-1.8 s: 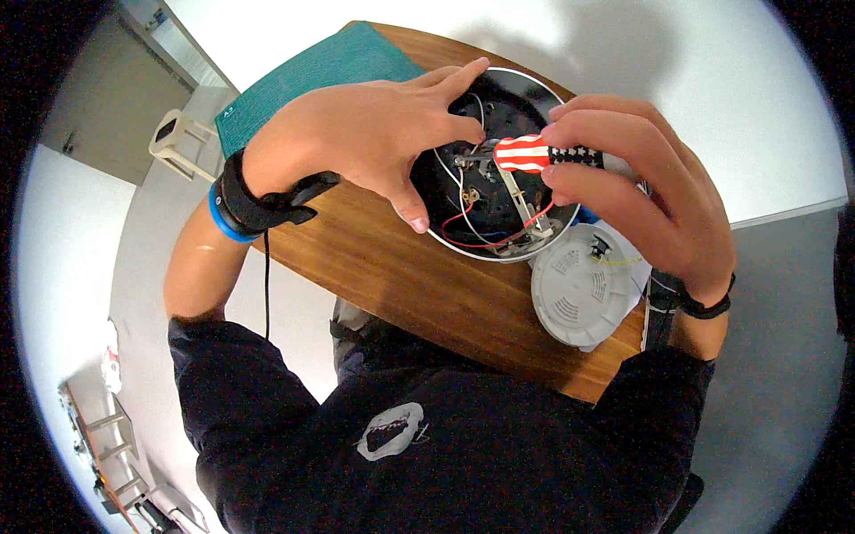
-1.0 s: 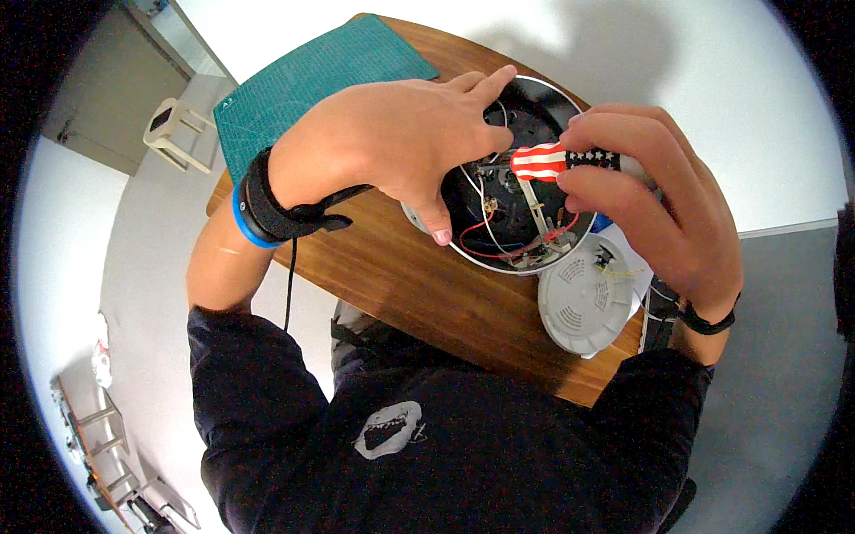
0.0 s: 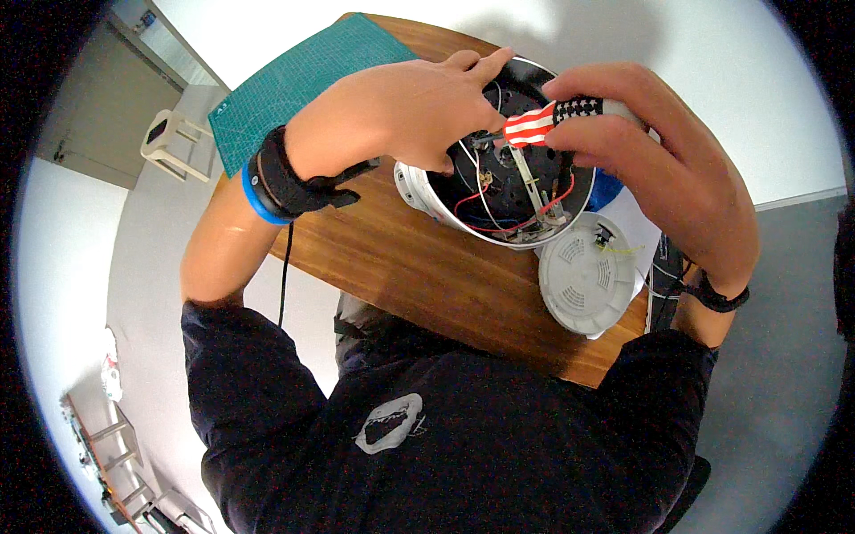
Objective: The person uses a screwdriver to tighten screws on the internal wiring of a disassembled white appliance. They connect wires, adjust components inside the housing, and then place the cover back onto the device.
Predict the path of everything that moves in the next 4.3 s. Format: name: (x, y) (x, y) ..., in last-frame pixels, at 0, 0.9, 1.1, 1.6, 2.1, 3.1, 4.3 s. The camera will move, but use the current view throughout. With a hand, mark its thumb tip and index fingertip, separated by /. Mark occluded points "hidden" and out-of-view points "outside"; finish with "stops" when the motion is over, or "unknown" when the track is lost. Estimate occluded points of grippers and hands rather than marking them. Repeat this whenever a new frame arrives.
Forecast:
stars-and-stripes screwdriver: (553, 119) (561, 132) (571, 127) (611, 137) (639, 161) (636, 169) (667, 181)
left hand: (433, 155)/(512, 117) (436, 148)/(510, 131) (440, 150)/(517, 134) (441, 165)/(536, 128) (497, 146)/(515, 142) (502, 129)/(512, 124) (414, 176)/(423, 115)
right hand: (589, 152)/(563, 133) (600, 171)/(579, 154) (608, 163)/(585, 143) (626, 173)/(621, 149) (653, 192)/(650, 171) (644, 197)/(648, 177) (623, 178)/(625, 169)

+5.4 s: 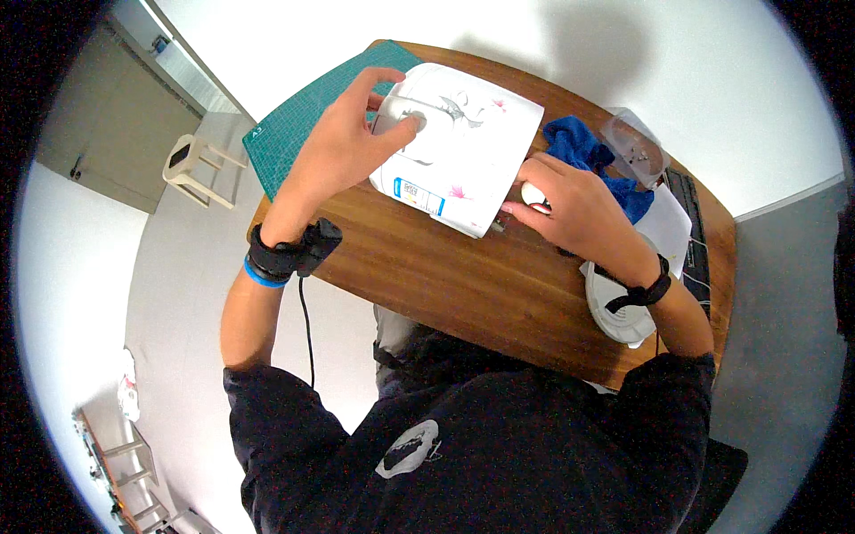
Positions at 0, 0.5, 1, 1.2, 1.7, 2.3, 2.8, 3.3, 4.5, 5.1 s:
stars-and-stripes screwdriver: (536, 196) (603, 162) (572, 191) (570, 194) (574, 194) (604, 190) (591, 187) (572, 196) (570, 212) (571, 212)
white rice cooker: (457, 147) (505, 145) (500, 141) (501, 143) (514, 148) (489, 168) (496, 170) (477, 169) (505, 188) (483, 184)
left hand: (418, 121)/(403, 82) (495, 131)/(492, 68) (523, 212)/(561, 148) (509, 201)/(539, 140) (522, 135)/(512, 85) (467, 150)/(535, 137) (472, 177)/(495, 166) (480, 178)/(479, 159) outside (475, 265)/(484, 225)
right hand: (510, 210)/(511, 177) (557, 186)/(579, 149) (547, 210)/(567, 120) (545, 212)/(566, 123) (553, 209)/(565, 127) (587, 203)/(585, 139) (566, 201)/(551, 136) (552, 213)/(542, 129) (549, 239)/(543, 192) (549, 232)/(542, 184)

